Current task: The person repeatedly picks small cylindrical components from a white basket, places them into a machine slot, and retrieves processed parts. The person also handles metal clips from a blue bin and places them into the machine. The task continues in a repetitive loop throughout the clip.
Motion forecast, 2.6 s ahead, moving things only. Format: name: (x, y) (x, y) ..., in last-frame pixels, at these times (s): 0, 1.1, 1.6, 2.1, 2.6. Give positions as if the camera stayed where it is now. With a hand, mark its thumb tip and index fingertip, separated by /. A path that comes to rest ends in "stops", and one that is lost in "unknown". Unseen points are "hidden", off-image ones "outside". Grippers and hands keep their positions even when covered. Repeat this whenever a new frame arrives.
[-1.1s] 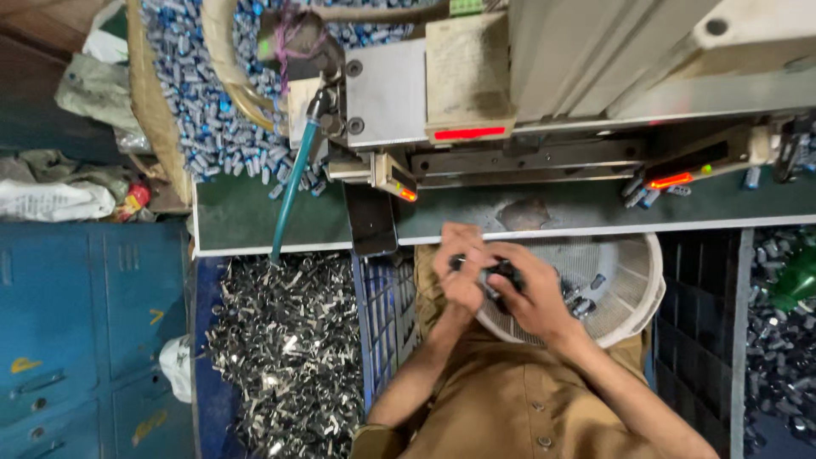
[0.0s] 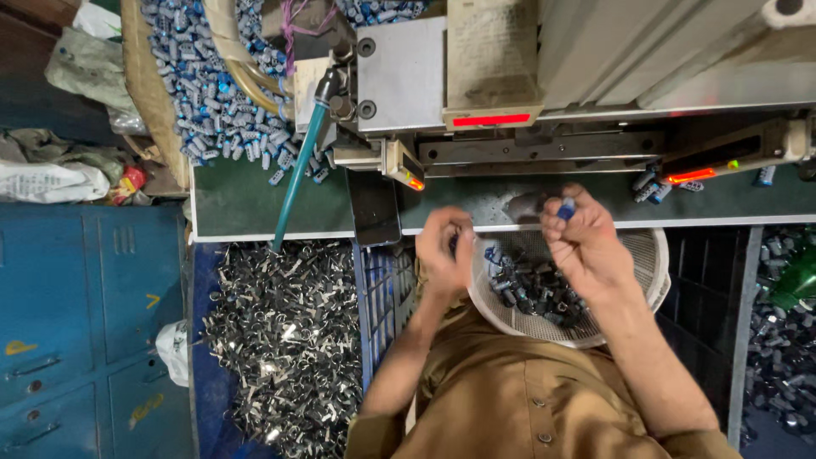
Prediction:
black metal clip: (454, 242) (463, 216) (462, 213) (463, 219) hidden
bunch of black and blue components: (535, 288) (535, 288) (535, 288) (508, 284) (510, 290)
left hand: (477, 238)/(473, 227) (484, 211)/(483, 208) (482, 210)/(480, 206) (485, 213)/(483, 208) (408, 285)/(405, 280)
right hand: (558, 225)/(571, 196) (746, 193)/(750, 167) (766, 219)/(766, 221) (513, 290)/(517, 276) (525, 286)/(519, 276)

